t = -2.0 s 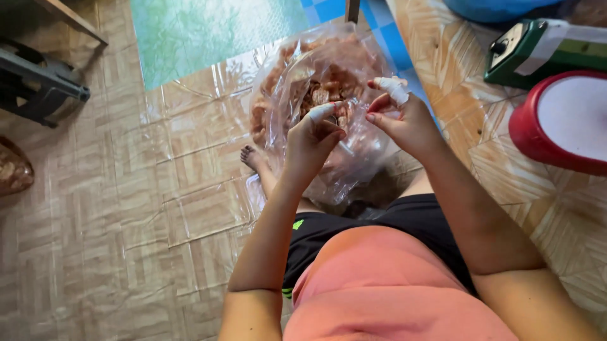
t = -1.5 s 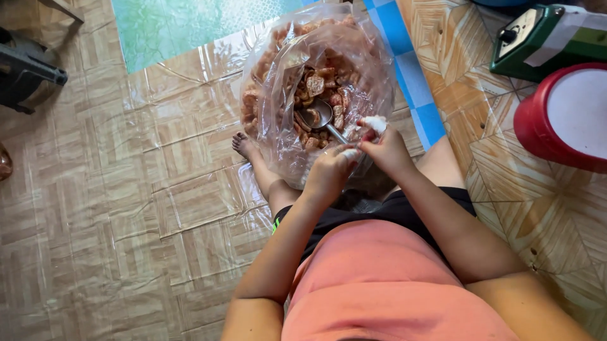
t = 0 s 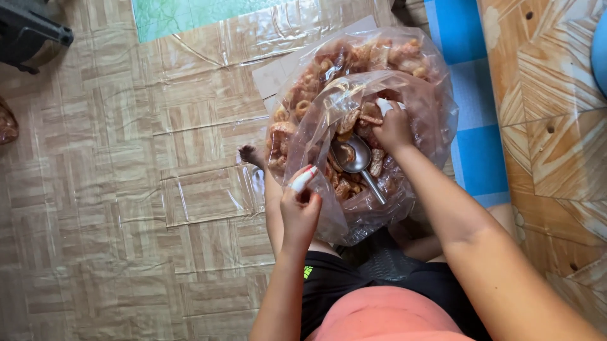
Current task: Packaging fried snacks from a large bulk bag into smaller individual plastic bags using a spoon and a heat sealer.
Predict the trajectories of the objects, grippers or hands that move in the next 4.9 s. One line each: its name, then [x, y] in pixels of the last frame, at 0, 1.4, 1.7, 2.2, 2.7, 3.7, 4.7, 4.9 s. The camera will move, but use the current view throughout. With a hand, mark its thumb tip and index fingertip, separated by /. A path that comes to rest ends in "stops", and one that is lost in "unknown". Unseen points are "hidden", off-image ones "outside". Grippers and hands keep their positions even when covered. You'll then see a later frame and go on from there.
small clear plastic bag: [318, 204] [362, 232] [365, 234] [371, 241] [365, 227] [407, 299] [380, 257] [373, 249]
round curled fried snack: hidden [372, 218] [374, 219] [373, 227] [380, 237] [390, 289] [357, 254] [350, 242]
left hand: [316, 197]/[318, 169] [376, 207]/[375, 191] [375, 218]/[378, 195] [366, 229]/[371, 201] [400, 276]/[418, 262] [386, 312]/[390, 248] [346, 254]/[357, 230] [339, 246]/[345, 227]
right hand: [379, 126]/[379, 106] [386, 244]/[379, 221] [383, 246]/[379, 214] [387, 246]/[392, 220] [384, 241]/[394, 208] [404, 267]/[409, 238] [404, 246]/[411, 220] [398, 246]/[403, 216]

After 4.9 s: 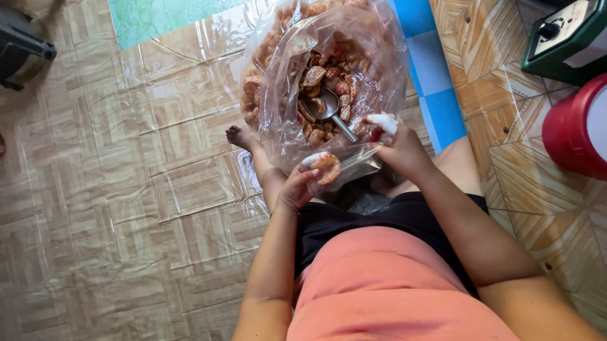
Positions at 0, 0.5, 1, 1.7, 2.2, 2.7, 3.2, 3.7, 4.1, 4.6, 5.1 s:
small clear plastic bag: [346, 165] [308, 137] [309, 120] [295, 133] [299, 140] [311, 133] [334, 156] [329, 175] [294, 160] [287, 142] [295, 120]
round curled fried snack: [327, 169] [294, 149] [288, 134] [275, 149] [280, 152] [290, 148] [311, 161] [312, 177] [284, 164] [277, 148] [279, 134]
long fried snack: hidden hidden hidden hidden [348, 115] [367, 103] [341, 156] [322, 173] [288, 160] [281, 144] [286, 129]
left hand: [317, 172]/[322, 156] [278, 151]/[290, 140] [270, 137]/[280, 125] [257, 154]/[266, 140] [262, 157]/[270, 142] [271, 152]/[278, 135] [302, 153]/[308, 138] [309, 171]/[311, 158] [270, 158]/[281, 151] [264, 149]/[270, 139] [269, 134]/[268, 117]
right hand: [365, 149]/[365, 121] [347, 115]/[340, 107] [344, 115]/[339, 109] [369, 101]/[374, 102] [344, 125]/[348, 110] [386, 108]/[397, 82] [366, 150]/[363, 119] [338, 169]/[341, 139] [345, 111]/[345, 97] [323, 103]/[322, 99] [342, 91]/[354, 59]

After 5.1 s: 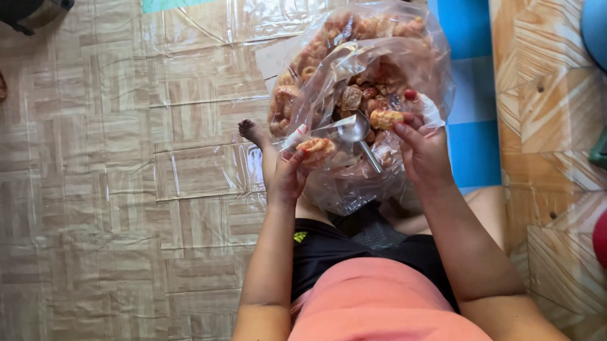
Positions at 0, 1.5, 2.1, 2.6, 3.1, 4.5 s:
small clear plastic bag: [332, 140] [326, 149] [331, 121] [348, 151] [360, 181] [399, 219]
golden fried snack: [386, 119] [322, 147] [323, 121] [341, 147] hidden hidden
pale curved fried snack: hidden hidden [356, 108] [378, 152] [375, 195] hidden
left hand: [302, 151]/[303, 130] [308, 145]/[271, 115] [292, 129]/[296, 109] [315, 159]/[255, 131] [338, 175]/[337, 147] [406, 214]/[416, 159]
right hand: [393, 124]/[412, 92] [357, 134]/[362, 130] [354, 119]/[354, 100] [395, 149]/[388, 137] [390, 196]/[380, 145] [422, 191]/[421, 139]

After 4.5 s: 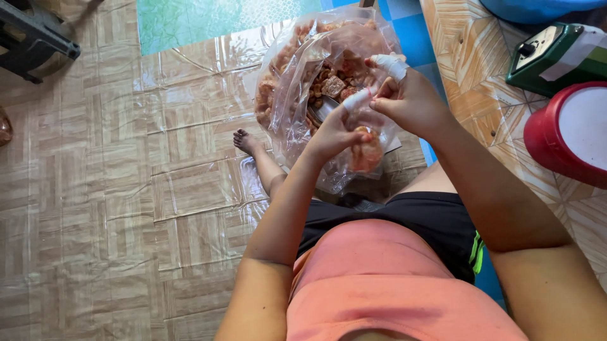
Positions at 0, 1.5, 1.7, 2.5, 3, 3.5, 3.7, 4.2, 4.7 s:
small clear plastic bag: [366, 142] [302, 121] [307, 104] [396, 108] outside outside outside outside outside
small fried snack: hidden hidden [325, 71] [398, 97] hidden hidden hidden hidden hidden
left hand: [372, 138]/[372, 95] [311, 144]/[302, 120] [316, 128]/[304, 102] [385, 142]/[380, 86] [589, 107]/outside outside outside outside outside
right hand: [376, 105]/[367, 63] [317, 93]/[318, 90] [319, 81]/[324, 62] [414, 117]/[397, 71] outside outside outside outside outside

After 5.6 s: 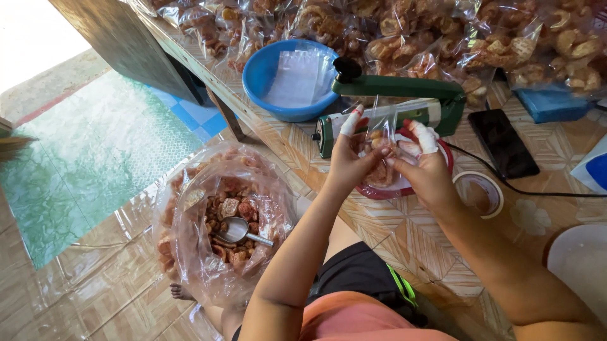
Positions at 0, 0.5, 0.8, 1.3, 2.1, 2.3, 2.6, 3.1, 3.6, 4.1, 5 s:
small clear plastic bag: [381, 152] [397, 133] [395, 141] [400, 148] [397, 153] [396, 158] [398, 151] [402, 153] [404, 149] [406, 156] [351, 143]
left hand: [389, 151]/[359, 107] [375, 148]/[385, 114] [386, 129]/[382, 106] [402, 134]/[394, 112] [397, 137]/[393, 107] [400, 144]/[400, 115] [382, 136]/[379, 104] [387, 131]/[389, 134] [382, 127]/[400, 81] [416, 138]/[429, 93] [296, 137]/[284, 118]
right hand: [388, 162]/[409, 124] [386, 158]/[409, 119] [411, 145]/[415, 118] [407, 140]/[428, 115] [428, 145]/[437, 101] [424, 144]/[431, 109] [443, 132]/[457, 100] [437, 142]/[449, 103] [437, 141]/[454, 99] [427, 141]/[442, 98] [331, 87]/[310, 92]

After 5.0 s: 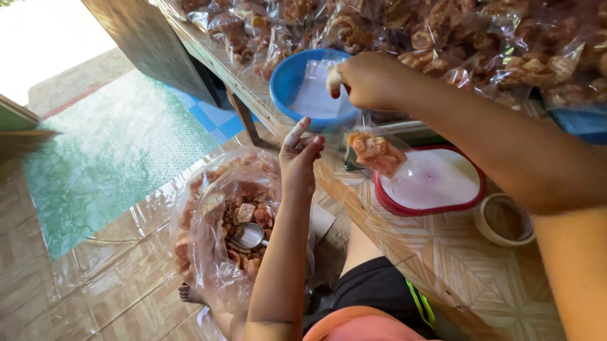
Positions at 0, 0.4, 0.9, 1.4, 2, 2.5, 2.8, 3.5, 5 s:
small clear plastic bag: [377, 152] [390, 155] [415, 156] [413, 151] [416, 149] [420, 147] [417, 147] [423, 195] hidden
green heat sealer: [408, 133] [408, 133] [412, 117] [411, 115] [407, 118] [413, 119] [415, 118] [422, 115] [422, 115]
left hand: [318, 142]/[307, 121] [340, 129]/[336, 102] [366, 108]/[385, 105] [365, 106]/[381, 97] [402, 76]/[382, 78] [400, 72]/[387, 81] [401, 70]/[385, 81] outside/[387, 6] [314, 81]/[310, 52]
right hand: [359, 93]/[336, 97] [373, 96]/[362, 100] [406, 110]/[392, 107] [403, 103]/[396, 100] [426, 88]/[426, 78] [431, 147]/[416, 129] [426, 145]/[412, 127] [465, 211]/[416, 196] [376, 203]/[362, 176]

